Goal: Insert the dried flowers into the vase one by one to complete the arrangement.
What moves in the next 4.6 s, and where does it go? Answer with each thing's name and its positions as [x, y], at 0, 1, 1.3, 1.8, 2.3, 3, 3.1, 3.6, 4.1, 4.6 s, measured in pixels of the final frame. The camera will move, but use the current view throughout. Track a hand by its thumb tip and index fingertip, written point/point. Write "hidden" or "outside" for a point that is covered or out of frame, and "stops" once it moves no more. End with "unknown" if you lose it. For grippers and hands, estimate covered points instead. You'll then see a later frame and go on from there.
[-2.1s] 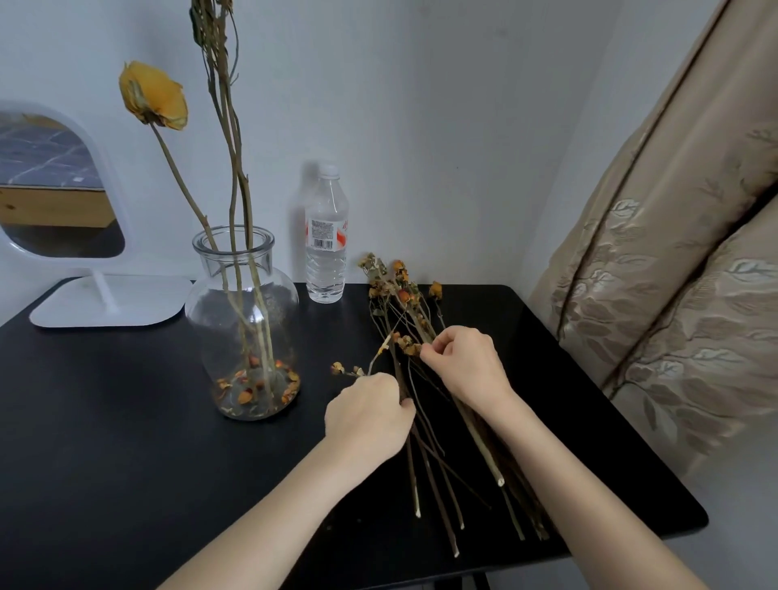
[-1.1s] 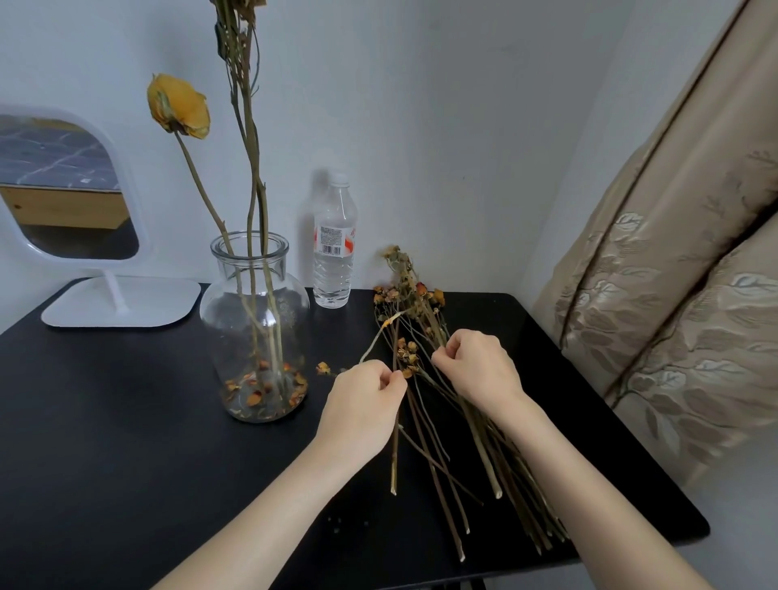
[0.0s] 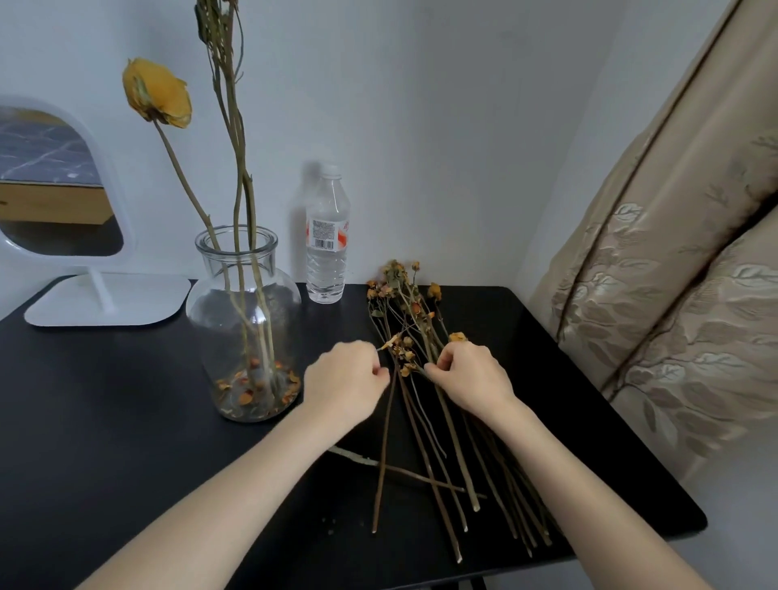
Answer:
forked stem with tiny orange bud: [371, 356] [374, 349] [376, 342] [381, 333] [359, 258] outside outside [171, 130] [212, 225] [239, 278]
dried stem with dark red bud: hidden [439, 345] [441, 327] [450, 309] [453, 277] outside outside [252, 106] [247, 231] [237, 248]
left hand: [385, 360]/[375, 378] [379, 338]/[367, 350] [390, 330]/[373, 340] [392, 324]/[374, 338] [374, 251]/[364, 278] outside outside [197, 136]/[192, 160] [228, 217]/[222, 230] [236, 230]/[196, 217]
right hand: [423, 361]/[434, 372] [433, 341]/[436, 352] [436, 316]/[435, 328] [445, 299]/[440, 312] [445, 227]/[433, 243] outside outside [257, 76]/[243, 95] [237, 204]/[245, 221] [261, 216]/[274, 227]

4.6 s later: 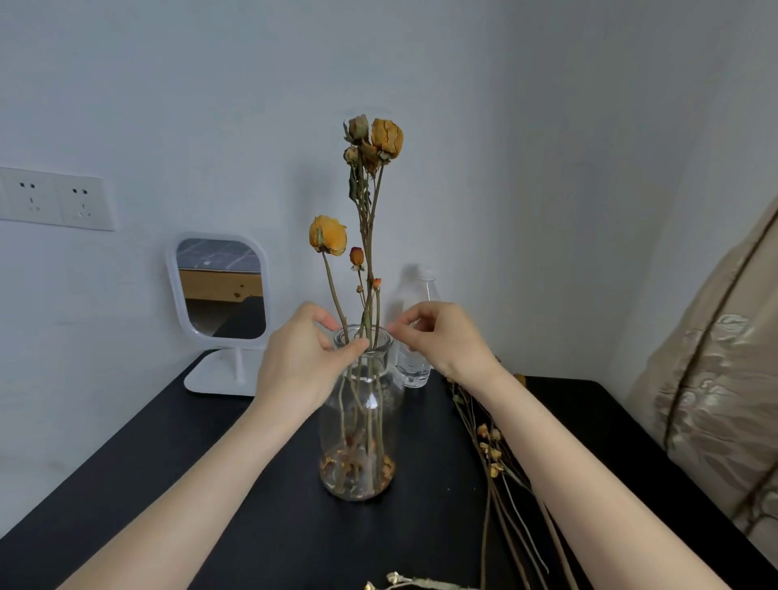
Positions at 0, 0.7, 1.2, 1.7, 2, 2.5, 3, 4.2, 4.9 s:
long brown stem with single bud: [487, 499] [487, 499] [480, 499] [472, 469] [479, 472] [468, 455] [453, 449] [427, 439] [418, 386]
short pale stem with rosebud: [438, 584] [438, 584] [438, 584] [453, 538] [490, 492] [521, 481] [537, 458] [527, 443] [518, 430]
left hand: [369, 332]/[341, 322] [478, 499]/[467, 517] [488, 499]/[479, 516] [475, 462]/[478, 474] [484, 468]/[479, 473] [459, 454]/[452, 460] [452, 453]/[443, 464] [434, 443]/[424, 467] [424, 397]/[424, 418]
right hand: [385, 320]/[394, 329] [490, 551]/[499, 555] outside/[491, 587] [496, 559]/[503, 563] [511, 524]/[518, 538] [537, 504]/[541, 528] [549, 482]/[546, 504] [537, 446]/[531, 465] [539, 440]/[556, 443]

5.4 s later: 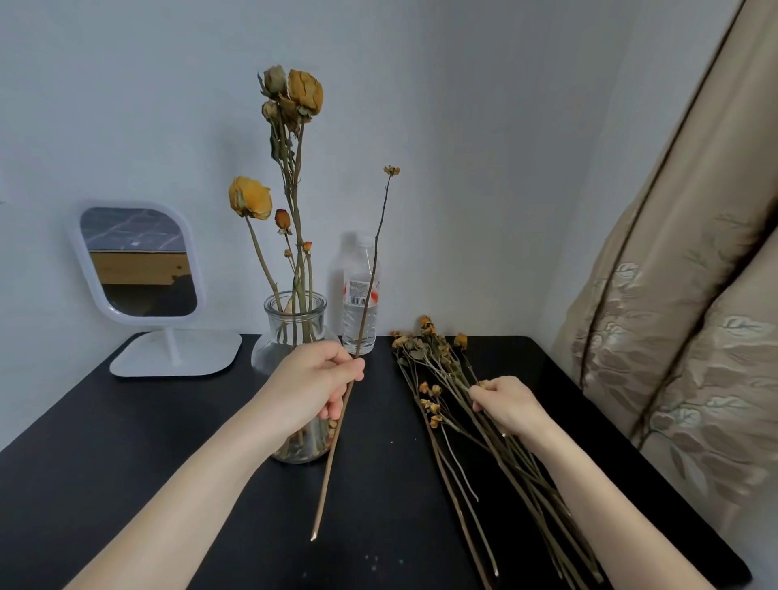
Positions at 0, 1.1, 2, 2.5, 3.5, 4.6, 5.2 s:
long brown stem with single bud: [359, 348] [391, 404] [323, 236] [209, 77] [261, 264] [251, 255] [251, 255]
short pale stem with rosebud: [459, 381] [454, 403] [410, 231] [335, 165] [300, 263] [296, 358] [296, 358]
left hand: [362, 359]/[363, 379] [393, 407]/[395, 426] [326, 274]/[332, 294] [227, 140]/[246, 158] [287, 283]/[295, 294] [313, 346]/[293, 354] [441, 428]/[423, 442]
right hand: [470, 390]/[472, 409] [455, 421]/[460, 430] [397, 263]/[391, 274] [322, 199]/[313, 211] [298, 294]/[301, 307] [352, 323]/[351, 324] [465, 424]/[473, 420]

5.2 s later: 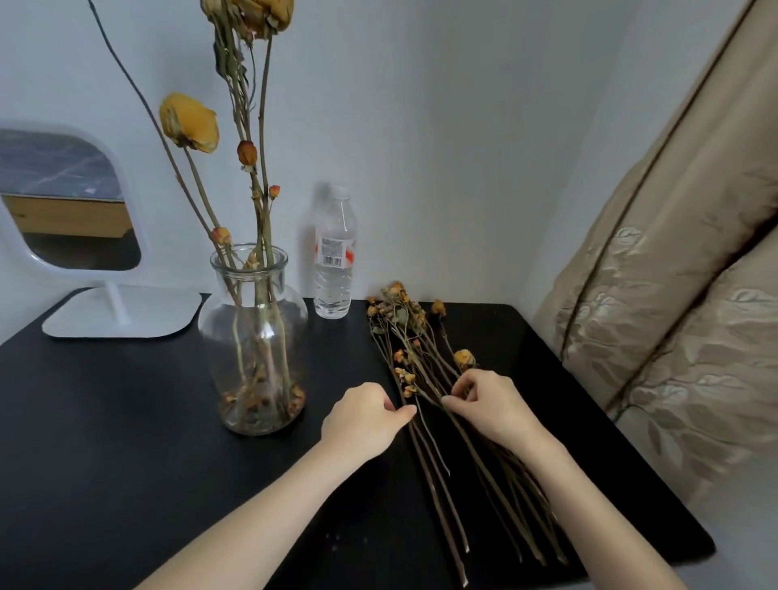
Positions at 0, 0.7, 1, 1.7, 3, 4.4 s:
long branched brown flower stem: [411, 432] [402, 418] [394, 421] [373, 391] outside [223, 114]
long leafy olive flower stem: [456, 420] [462, 391] [464, 391] [457, 382] outside [261, 121]
left hand: [415, 400]/[395, 413] [399, 395]/[387, 410] [389, 387]/[379, 405] [379, 363]/[368, 386] outside/[136, 6] [250, 222]/[243, 256]
right hand: [440, 395]/[450, 391] [447, 373]/[449, 383] [451, 368]/[451, 380] [442, 356]/[441, 369] outside/[297, 12] [248, 141]/[241, 168]

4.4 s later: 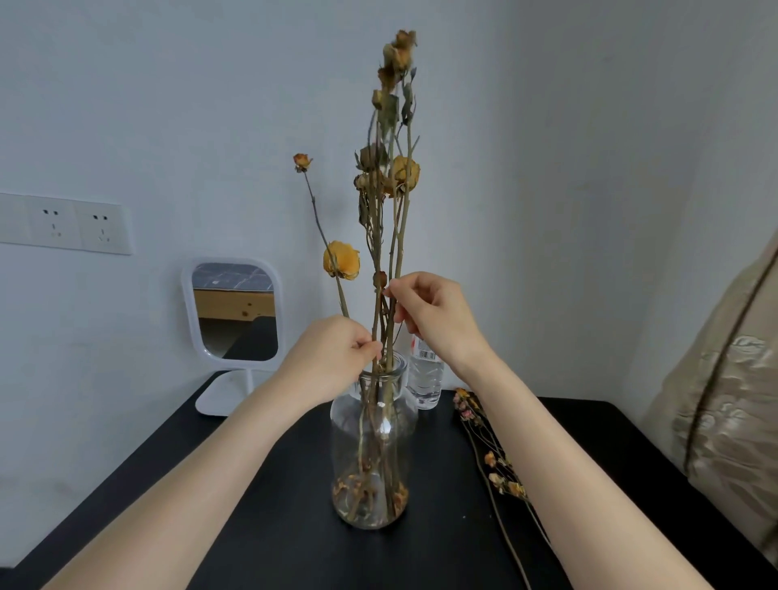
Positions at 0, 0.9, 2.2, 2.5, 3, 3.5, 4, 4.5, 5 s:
long branched brown flower stem: [377, 262] [371, 312] [364, 314] stops
long leafy olive flower stem: [399, 262] [390, 312] [392, 321] stops
long crooked stem with single bud: [491, 496] [491, 496] [514, 537] [507, 528] [501, 516] [485, 530] [475, 543] [468, 547] [459, 552]
short stem with yellow bud cluster: [570, 536] [570, 536] [570, 536] [574, 522] [570, 495] [563, 513] [568, 507] [565, 499] [560, 495]
left hand: [383, 335]/[373, 361] [379, 318]/[371, 319] [500, 509]/[490, 520] [488, 499]/[477, 517] [482, 476]/[478, 492] [476, 490]/[471, 497] [466, 503]/[460, 522] [469, 532]/[457, 548] [462, 514]/[440, 542]
right hand: [389, 276]/[383, 297] [384, 319]/[385, 322] [561, 532]/[564, 523] [564, 508]/[567, 514] [562, 483]/[563, 493] [552, 500]/[556, 513] [562, 499]/[566, 513] [561, 492]/[563, 509] [550, 482]/[554, 499]

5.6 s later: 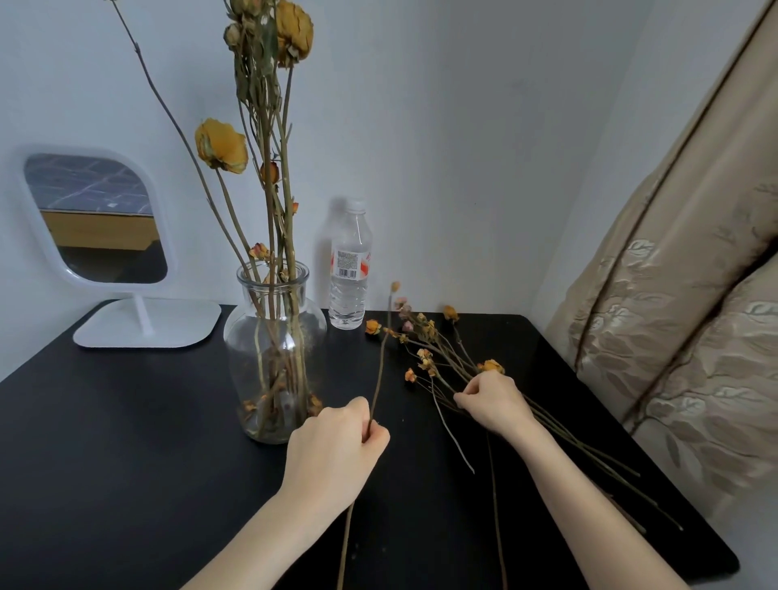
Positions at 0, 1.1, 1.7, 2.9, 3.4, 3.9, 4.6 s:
long crooked stem with single bud: [367, 432] [260, 173] outside [286, 179] [304, 235] [312, 235] [277, 213]
short stem with yellow bud cluster: [464, 401] [426, 276] [360, 199] [347, 226] [346, 242] [365, 257] [374, 126]
left hand: [378, 413]/[356, 439] [284, 236]/[311, 263] [121, 46]/[173, 82] [286, 247]/[277, 270] [284, 233]/[228, 225] [326, 249]/[243, 196] [281, 241]/[282, 232]
right hand: [456, 393]/[458, 401] [419, 226]/[406, 244] [366, 146]/[348, 166] [349, 178]/[335, 197] [346, 192]/[330, 211] [373, 209]/[354, 223] [390, 102]/[370, 114]

